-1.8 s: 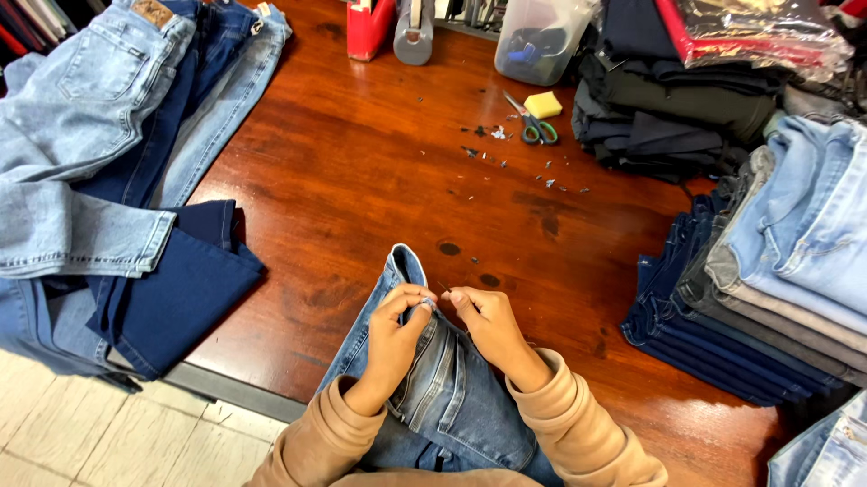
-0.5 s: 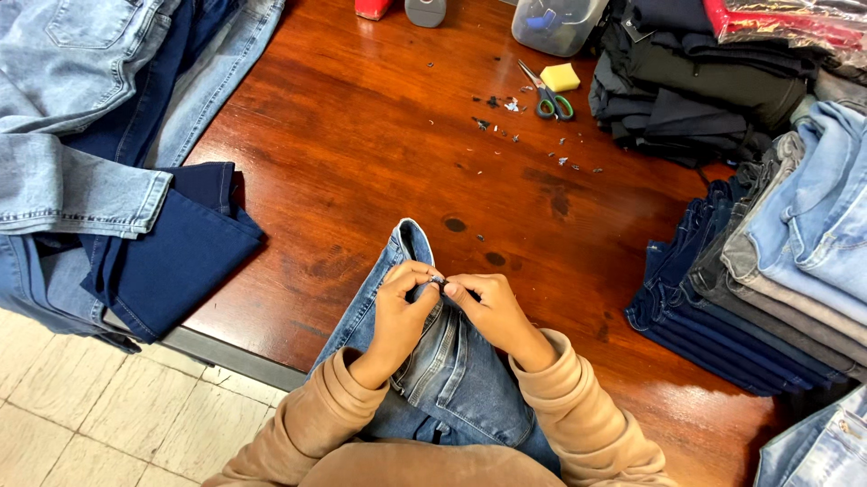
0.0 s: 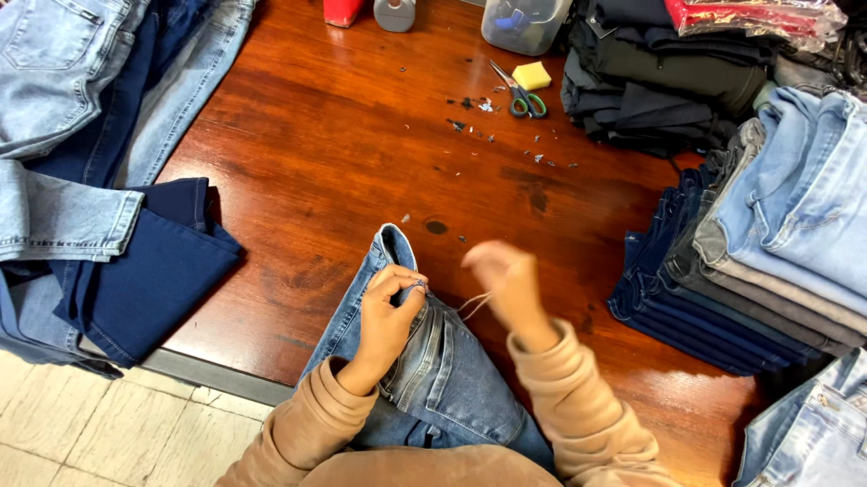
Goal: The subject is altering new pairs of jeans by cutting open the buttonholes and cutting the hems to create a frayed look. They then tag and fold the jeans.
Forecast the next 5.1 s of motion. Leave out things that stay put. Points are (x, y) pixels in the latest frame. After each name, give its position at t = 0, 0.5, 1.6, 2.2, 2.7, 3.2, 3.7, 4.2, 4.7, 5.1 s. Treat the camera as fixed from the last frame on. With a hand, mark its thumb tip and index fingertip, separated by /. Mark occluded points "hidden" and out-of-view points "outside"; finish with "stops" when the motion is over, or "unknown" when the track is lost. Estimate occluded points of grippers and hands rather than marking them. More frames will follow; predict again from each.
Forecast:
faded medium-blue jeans: (433, 368) (428, 374) (434, 367) (430, 372) (427, 362) (428, 374) (413, 359) (413, 359) (413, 359) (434, 352)
dark blue thread snips with cord: hidden hidden (458, 289) (477, 276) (493, 264) (520, 276) (426, 235) (497, 153) (529, 161) (533, 364)
left hand: (420, 286)/(427, 292) (437, 286)/(433, 290) (438, 287)/(434, 293) (438, 290)/(435, 296) (389, 268)/(393, 276) (368, 346)/(373, 349) (328, 186)/(287, 158) (433, 136)/(437, 106) (362, 275)/(414, 265) (484, 244)/(466, 233)
right hand: (474, 257)/(465, 261) (526, 239)/(536, 228) (441, 288)/(444, 287) (480, 256)/(477, 276) (487, 262)/(478, 247) (509, 278)/(497, 280) (410, 243)/(404, 240) (475, 155)/(472, 147) (509, 159)/(503, 151) (493, 376)/(489, 351)

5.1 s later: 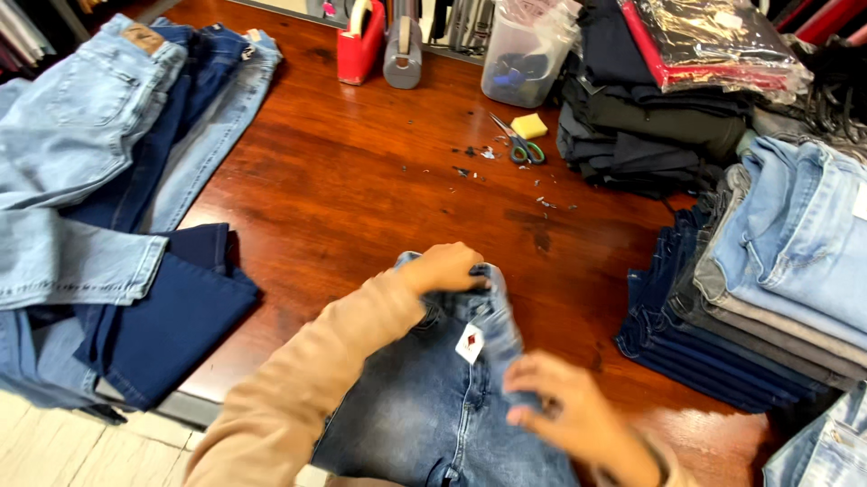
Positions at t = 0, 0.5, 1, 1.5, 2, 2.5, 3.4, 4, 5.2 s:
faded medium-blue jeans: (440, 392) (463, 395) (467, 397) (472, 400) (469, 391) (477, 410) (479, 393) (478, 400) (486, 412)
dark blue thread snips with cord: (545, 403) (567, 370) (588, 344) (623, 303) (562, 387) (605, 419) (525, 361) (517, 376) (535, 361)
left hand: (489, 284)/(471, 273) (449, 244)/(454, 251) (437, 285)/(436, 276) (469, 308)/(474, 299) (458, 312)/(468, 310) (515, 340)/(529, 335) (496, 336)/(500, 333) (512, 351)/(514, 346) (528, 362)/(527, 364)
right hand: (506, 416)/(500, 391) (532, 390)/(547, 357) (544, 374)/(547, 353) (600, 270)/(582, 283) (530, 377)/(537, 387) (579, 402)/(577, 411) (505, 354)/(515, 343) (505, 369)/(514, 368) (508, 361)/(508, 359)

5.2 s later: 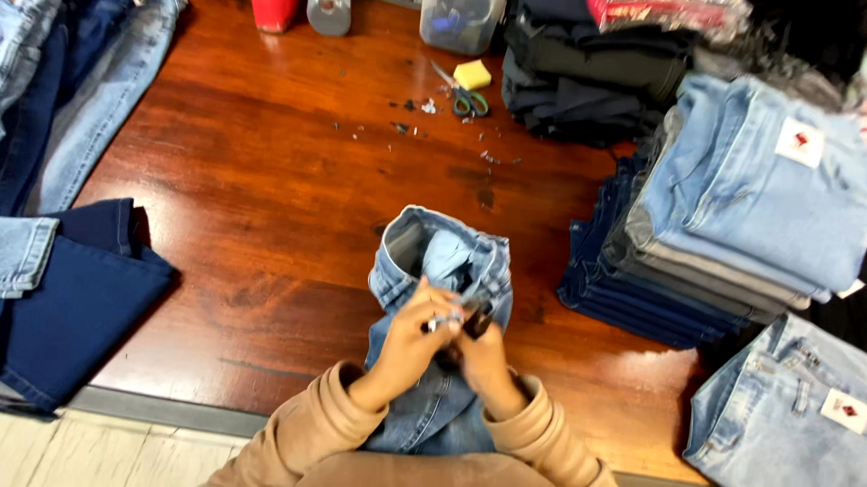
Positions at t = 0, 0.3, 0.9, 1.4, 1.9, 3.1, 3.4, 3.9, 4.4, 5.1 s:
dark blue thread snips with cord: (477, 319) (476, 325) (478, 330) (479, 328) (485, 330) (457, 328) (458, 324) (460, 322) (472, 331) (470, 335)
right hand: (449, 323)/(451, 320) (452, 312)/(451, 301) (452, 317)/(451, 314) (457, 322)/(453, 316) (460, 323)/(457, 320) (461, 339)/(453, 309) (462, 333)/(454, 309) (456, 326)/(452, 307) (452, 326)/(458, 311) (450, 328)/(455, 321)

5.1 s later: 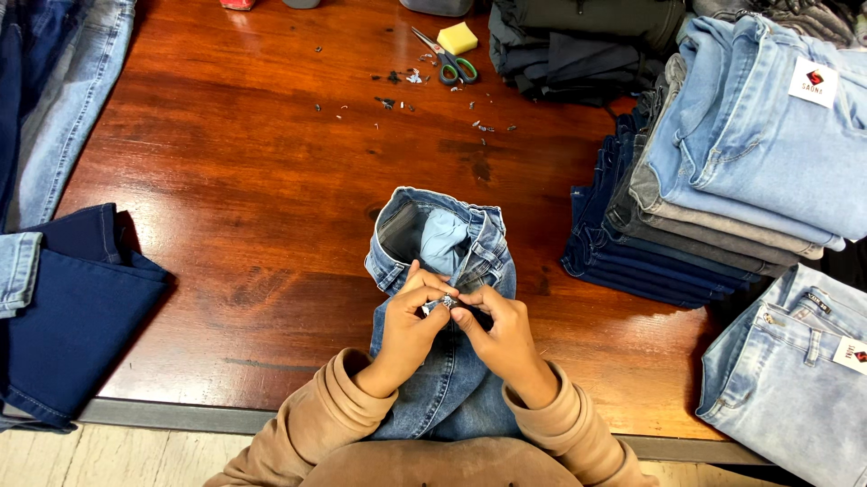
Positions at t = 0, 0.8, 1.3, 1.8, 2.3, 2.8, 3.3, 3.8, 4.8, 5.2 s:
faded medium-blue jeans: (444, 349) (443, 349) (443, 351) (449, 351) (439, 345) (441, 345) (428, 345) (392, 302) (413, 290) (398, 306)
dark blue thread snips with cord: (474, 313) (476, 312) (478, 316) (495, 222) (460, 271) (520, 299) (614, 384) (592, 399) (527, 291) (526, 385)
left hand: (446, 304)/(453, 308) (451, 304)/(455, 308) (450, 307)/(453, 311) (453, 307)/(456, 311) (444, 298)/(445, 298) (437, 300)/(444, 302) (395, 278)/(398, 284) (239, 184)/(236, 170) (311, 249)/(289, 231) (222, 461)/(212, 438)
right hand: (453, 307)/(458, 299) (454, 309)/(456, 302) (453, 309)/(457, 308) (462, 211)/(473, 228) (430, 282)/(428, 274) (492, 275)/(488, 285) (594, 389)/(604, 392) (560, 400)/(587, 416) (500, 308)/(525, 289) (501, 382)/(517, 361)

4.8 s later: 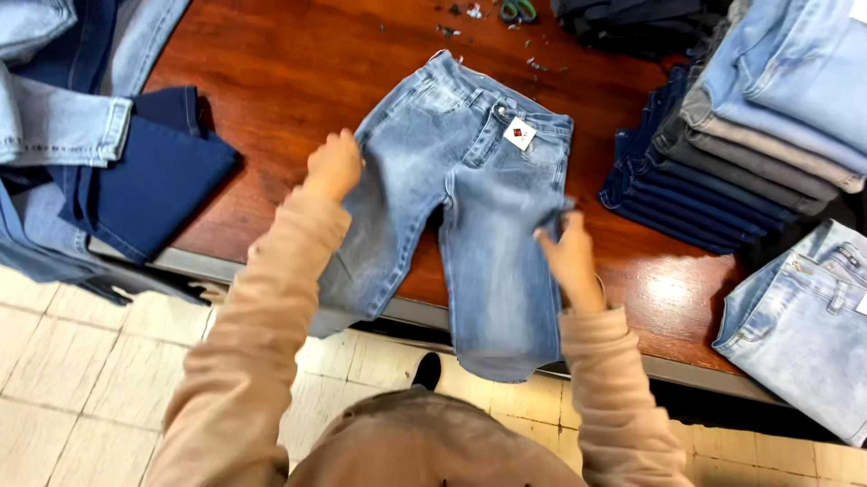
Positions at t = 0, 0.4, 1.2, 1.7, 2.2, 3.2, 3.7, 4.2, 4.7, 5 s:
faded medium-blue jeans: (454, 210) (441, 218) (414, 253) (397, 283) (418, 275) (389, 313) (384, 312) (377, 316) (347, 337) (344, 337)
dark blue thread snips with cord: (562, 221) (554, 298) (391, 474) (422, 420) (413, 441) (412, 459) (385, 476) outside outside outside
left hand: (363, 163)/(346, 143) (264, 345)/(255, 327) (285, 455)/(329, 424) outside/(334, 465) (307, 420)/(315, 392) outside/(278, 469) (289, 440)/(301, 441) (322, 483)/(318, 467) outside outside
right hand: (535, 234)/(560, 221) (530, 295)/(548, 276) outside (399, 437)/(405, 405) (419, 443)/(410, 394) (367, 456)/(385, 421) (346, 468)/(346, 464) (342, 474)/(343, 472) outside/(322, 456) outside/(305, 484)

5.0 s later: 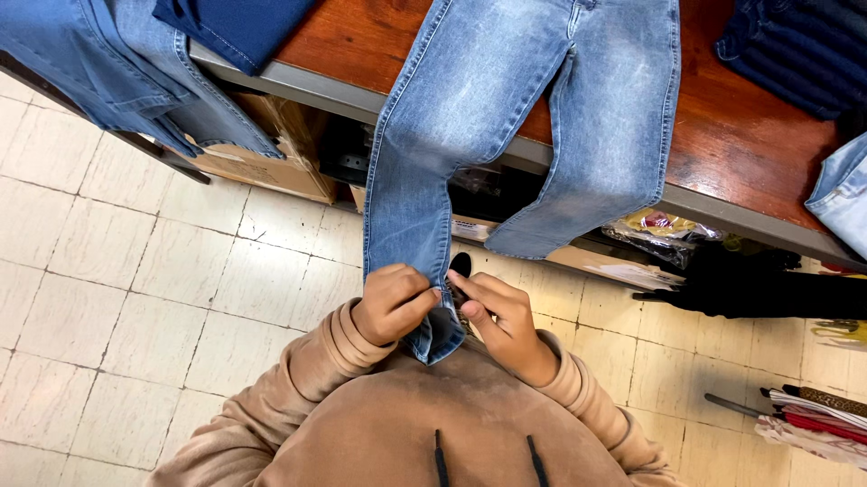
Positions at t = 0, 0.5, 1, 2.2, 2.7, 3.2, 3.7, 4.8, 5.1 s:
faded medium-blue jeans: (515, 115) (525, 113) (536, 97) (578, 144) (608, 167) (636, 174) (637, 223) (616, 227) (614, 229)
dark blue thread snips with cord: (463, 298) (476, 305) (525, 274) (647, 258) (683, 380) (751, 417) (739, 414) (686, 386) (676, 391)
left hand: (437, 292)/(437, 298) (445, 296)/(444, 299) (446, 265)/(455, 273) (488, 367)/(487, 390) (581, 376)/(570, 318) (589, 374)/(595, 322) (613, 416)/(585, 342) (560, 361)/(600, 377) (586, 382)/(625, 390)
right hand: (468, 301)/(449, 273) (463, 297)/(452, 286) (497, 266)/(515, 282) (616, 279)/(626, 219) (714, 364)/(672, 347) (714, 403)/(731, 371) (696, 397)/(725, 368) (674, 384)/(674, 383) (657, 386)/(657, 372)

